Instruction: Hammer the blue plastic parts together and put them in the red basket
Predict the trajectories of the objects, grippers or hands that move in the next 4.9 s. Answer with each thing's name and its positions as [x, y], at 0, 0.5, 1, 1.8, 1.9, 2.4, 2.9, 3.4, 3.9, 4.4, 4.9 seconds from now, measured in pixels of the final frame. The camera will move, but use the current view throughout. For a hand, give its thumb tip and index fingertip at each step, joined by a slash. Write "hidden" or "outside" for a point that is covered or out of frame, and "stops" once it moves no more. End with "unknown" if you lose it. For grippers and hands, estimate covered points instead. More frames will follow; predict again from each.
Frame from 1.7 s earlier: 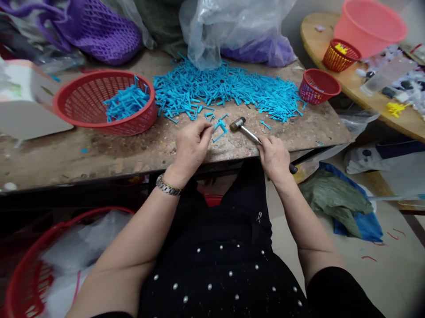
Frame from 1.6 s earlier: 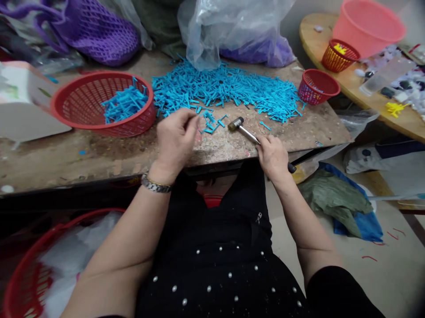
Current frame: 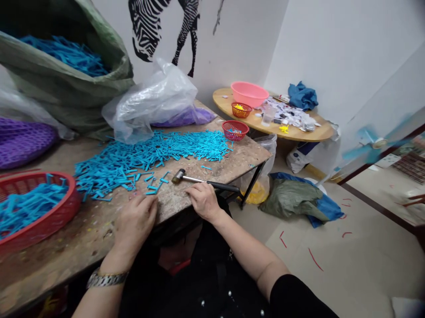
left hand: [157, 201]/[159, 201] [157, 201]/[159, 201] [157, 202]/[159, 201] [159, 206]/[161, 204] [159, 207]/[161, 204] [159, 209]/[162, 207] [160, 204]/[162, 204] stops

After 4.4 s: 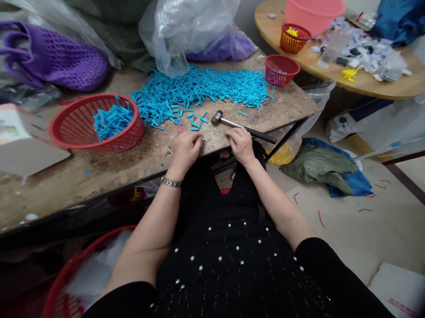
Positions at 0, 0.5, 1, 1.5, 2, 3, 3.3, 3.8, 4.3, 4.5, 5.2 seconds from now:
blue plastic part assembly: [204, 119] [204, 119] [204, 119] [204, 119] [194, 129] [206, 137] [208, 139] [212, 140] [216, 140] [216, 140] [220, 143]
thin blue plastic pin: [242, 113] [242, 113] [242, 113] [242, 113] [242, 113] [242, 113] [242, 114] [230, 115] [219, 133] [218, 133] [221, 143]
left hand: [200, 137]/[203, 140] [200, 138]/[203, 140] [200, 139]/[203, 141] [201, 140]/[204, 142] [195, 126]/[196, 126] [205, 127]/[201, 133] [207, 131]/[203, 132] [213, 129]/[208, 133] [217, 131]/[216, 130] [217, 131]/[215, 132] [221, 139]/[221, 140]
right hand: [230, 135]/[224, 135] [228, 136]/[224, 136] [214, 117]/[209, 116] [201, 111]/[200, 116] [197, 127]/[198, 129] [236, 114]/[233, 118] [249, 114]/[246, 115] [239, 119]/[236, 120] [226, 135]/[220, 138] [225, 136]/[219, 141] [224, 144]/[221, 146]

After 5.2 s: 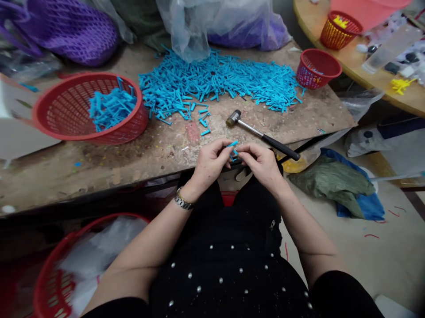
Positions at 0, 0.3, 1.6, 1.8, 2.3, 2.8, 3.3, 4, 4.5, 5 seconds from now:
blue plastic part assembly: [234, 149] [233, 151] [236, 154] [236, 154] [238, 154] [240, 149] [241, 147] [231, 132] stops
left hand: [237, 148]/[236, 148] [236, 146]/[235, 147] [238, 149]/[237, 155] [238, 151]/[237, 157] [237, 152]/[239, 156] [238, 153]/[238, 155] [239, 153]/[238, 157] [225, 134]/[226, 140] stops
right hand: [239, 154]/[235, 156] [244, 156]/[235, 153] [247, 154]/[236, 145] [248, 156]/[236, 146] [248, 158]/[238, 150] [248, 155]/[246, 144] [247, 154]/[246, 141] [263, 138]/[260, 136] [267, 145]/[259, 138] [271, 149]/[263, 132]

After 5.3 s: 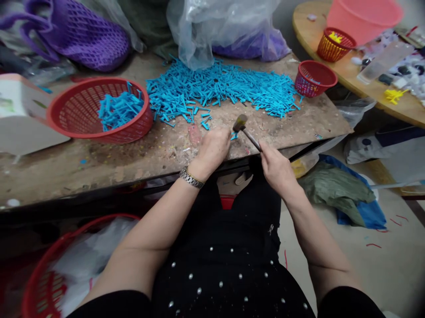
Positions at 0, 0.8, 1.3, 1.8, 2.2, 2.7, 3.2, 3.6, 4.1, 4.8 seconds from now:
small mallet with black handle: [260, 149] [265, 140] stops
blue plastic part assembly: [234, 135] [232, 133] [211, 122] hidden hidden hidden hidden hidden hidden hidden
blue plastic part assembly: [206, 126] [206, 126] [206, 126] [206, 126] [204, 131] [215, 135] [224, 141] [228, 130] [226, 121] [229, 124]
left hand: [227, 136]/[229, 140] [223, 135]/[223, 143] [202, 127]/[205, 135] [128, 95]/[122, 87] [204, 135]/[207, 134] [212, 138]/[213, 141] [222, 144]/[223, 147] [230, 139]/[230, 142] [225, 130]/[223, 136] [228, 137]/[226, 144]
right hand: [264, 154]/[259, 139] [264, 141]/[262, 134] [262, 139]/[258, 133] [255, 143]/[249, 138] [248, 148]/[243, 143] [240, 144]/[231, 134] [231, 147]/[226, 148] [231, 143]/[229, 147] [241, 129]/[240, 128] [261, 114]/[262, 108]

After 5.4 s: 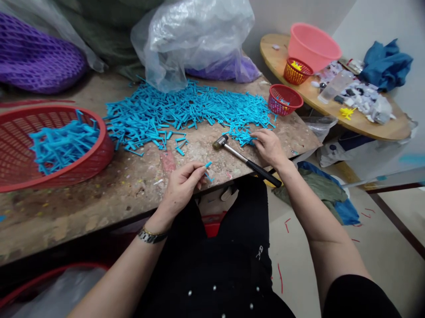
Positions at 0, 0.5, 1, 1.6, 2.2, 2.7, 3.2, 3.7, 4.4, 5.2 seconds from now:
blue plastic part assembly: [208, 170] [210, 170] [210, 170] [211, 171] [217, 175] [224, 185] [221, 181] [221, 179] [220, 183] [222, 180]
thin blue plastic pin: hidden hidden hidden [261, 142] [242, 159] [230, 174] hidden hidden hidden hidden
left hand: [208, 168]/[208, 173] [210, 169]/[209, 174] [210, 169]/[210, 172] [211, 168]/[210, 172] [218, 173]/[216, 176] [225, 184]/[222, 189] [222, 178]/[220, 184] [222, 174]/[219, 180] [223, 176]/[219, 183] [228, 186]/[226, 179]
right hand: [254, 140]/[248, 138] [249, 146]/[242, 140] [255, 142]/[251, 142] [259, 146]/[260, 136] [243, 169]/[239, 151] [233, 178]/[230, 176] [229, 177]/[222, 172] [228, 176]/[220, 172] [227, 180]/[216, 174] [231, 176]/[224, 172]

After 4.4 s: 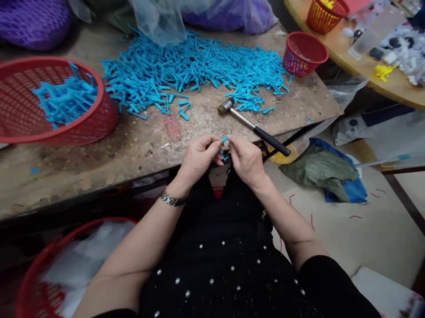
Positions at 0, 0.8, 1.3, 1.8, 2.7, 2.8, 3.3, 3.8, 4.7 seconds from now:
small mallet with black handle: [253, 128] [253, 128] [253, 128] [254, 129] [254, 134] [252, 135] [263, 130] [252, 137] [248, 130]
blue plastic part assembly: [224, 148] [226, 144] [223, 139] [211, 127] [216, 126] [217, 126] [217, 126] [214, 125] hidden
left hand: [227, 140]/[223, 148] [232, 149]/[230, 144] [222, 141]/[222, 144] [207, 126]/[208, 132] [210, 127]/[212, 133] [210, 127]/[212, 133] [210, 127]/[212, 135] [209, 125]/[212, 130] [65, 66]/[26, 45]
right hand: [232, 145]/[220, 140] [235, 139]/[228, 136] [232, 140]/[226, 136] [252, 132]/[249, 126] [255, 137]/[250, 135] [253, 140]/[247, 138] [262, 146]/[253, 125] [253, 143]/[247, 131] [248, 132]/[244, 124]

